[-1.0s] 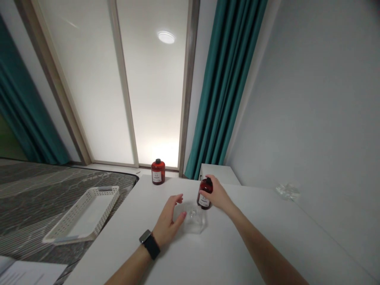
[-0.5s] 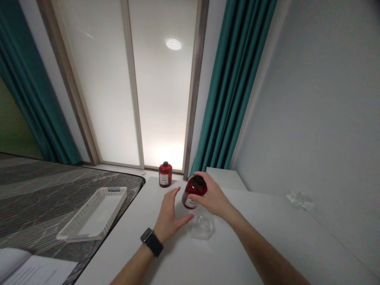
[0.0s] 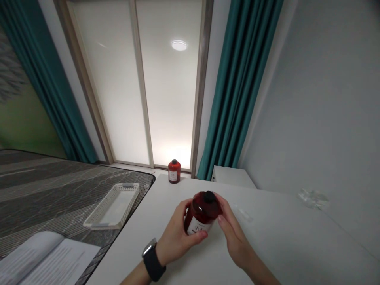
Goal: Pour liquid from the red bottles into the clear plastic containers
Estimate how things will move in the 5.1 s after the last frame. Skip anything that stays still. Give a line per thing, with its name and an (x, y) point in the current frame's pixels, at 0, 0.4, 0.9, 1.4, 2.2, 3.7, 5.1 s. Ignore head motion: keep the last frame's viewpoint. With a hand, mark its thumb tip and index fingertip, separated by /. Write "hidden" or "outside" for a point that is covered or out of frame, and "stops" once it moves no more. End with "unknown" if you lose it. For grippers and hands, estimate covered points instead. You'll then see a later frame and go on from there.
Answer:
red bottle with white label: (202, 214) (226, 234) (227, 246) (227, 247) (227, 244) (225, 240) (226, 241)
black bottle cap: (209, 197) (229, 213) hidden hidden (229, 227) stops
left hand: (206, 231)/(197, 199) (229, 246)/(222, 215) (230, 241)/(226, 228) (241, 243)/(227, 226) (230, 231)/(233, 227) (227, 223)/(231, 214) (236, 230)/(230, 224)
right hand: (218, 214)/(213, 195) (220, 250)/(237, 211) (228, 263)/(228, 221) (223, 256)/(226, 224) (224, 256)/(226, 222) (234, 248)/(238, 222) (234, 249)/(238, 222)

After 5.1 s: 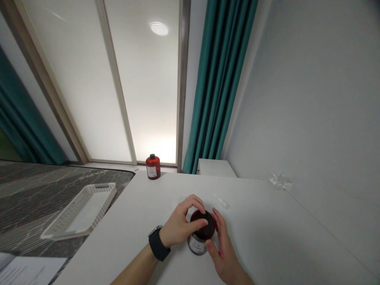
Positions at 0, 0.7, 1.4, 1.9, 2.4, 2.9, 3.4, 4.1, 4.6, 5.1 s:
red bottle with white label: (202, 232) (200, 233) (200, 233) (200, 233) (200, 233) (200, 233) (200, 233) (200, 231) (206, 222) (211, 212)
black bottle cap: (204, 217) (193, 206) (197, 211) (197, 219) (194, 228) (153, 199) stops
left hand: (208, 221)/(203, 216) (194, 206)/(188, 205) (184, 217)/(196, 210) (191, 222)/(193, 220) (194, 235)/(199, 222) (150, 203)/(154, 199) (149, 206)/(151, 200) (170, 212)/(172, 188) (183, 218)/(185, 197) (176, 220)/(177, 200)
right hand: (209, 239)/(214, 212) (209, 234)/(214, 214) (201, 217)/(196, 208) (198, 227)/(197, 219) (196, 235)/(194, 223) (216, 206)/(214, 197) (213, 210)/(212, 200) (204, 239)/(205, 208) (203, 231)/(212, 203) (211, 216)/(221, 194)

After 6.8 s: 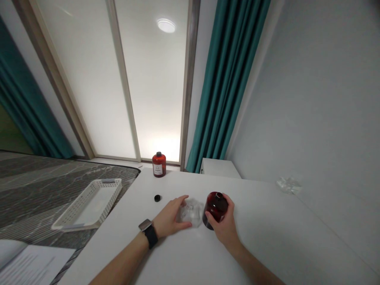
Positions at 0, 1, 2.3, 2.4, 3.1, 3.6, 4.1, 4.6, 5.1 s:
red bottle with white label: (215, 210) (217, 220) stops
clear plastic container: (191, 213) (194, 217) (193, 223) stops
left hand: (189, 225)/(189, 197) (194, 235)/(193, 206) (194, 242)/(193, 213) stops
right hand: (208, 211)/(221, 195) (216, 231)/(212, 202) (221, 232)/(208, 207) (221, 232)/(207, 207) (225, 232)/(208, 207) stops

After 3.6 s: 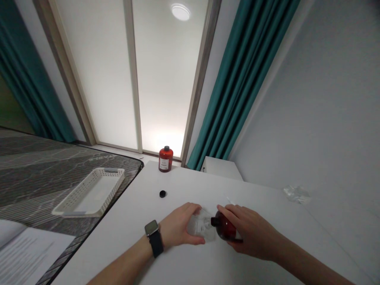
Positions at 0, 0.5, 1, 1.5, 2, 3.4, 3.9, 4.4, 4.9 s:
right hand: (235, 239)/(217, 210) (235, 238)/(217, 209) (236, 239)/(217, 209) (235, 238)/(217, 210) (236, 239)/(217, 209) (236, 241)/(217, 210) (235, 242)/(217, 210) (234, 244)/(217, 211) (234, 247)/(218, 211)

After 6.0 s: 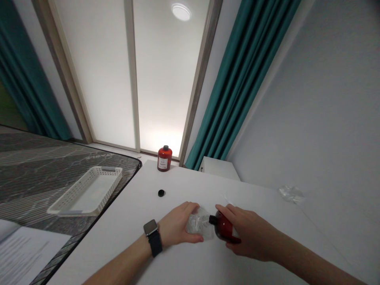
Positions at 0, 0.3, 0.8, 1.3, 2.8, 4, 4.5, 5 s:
red bottle with white label: (226, 226) (226, 227) (225, 226) (224, 226) (219, 223) stops
right hand: (234, 243)/(216, 209) (234, 244)/(216, 209) (233, 243)/(215, 209) (232, 244)/(214, 208) (227, 242)/(210, 207) stops

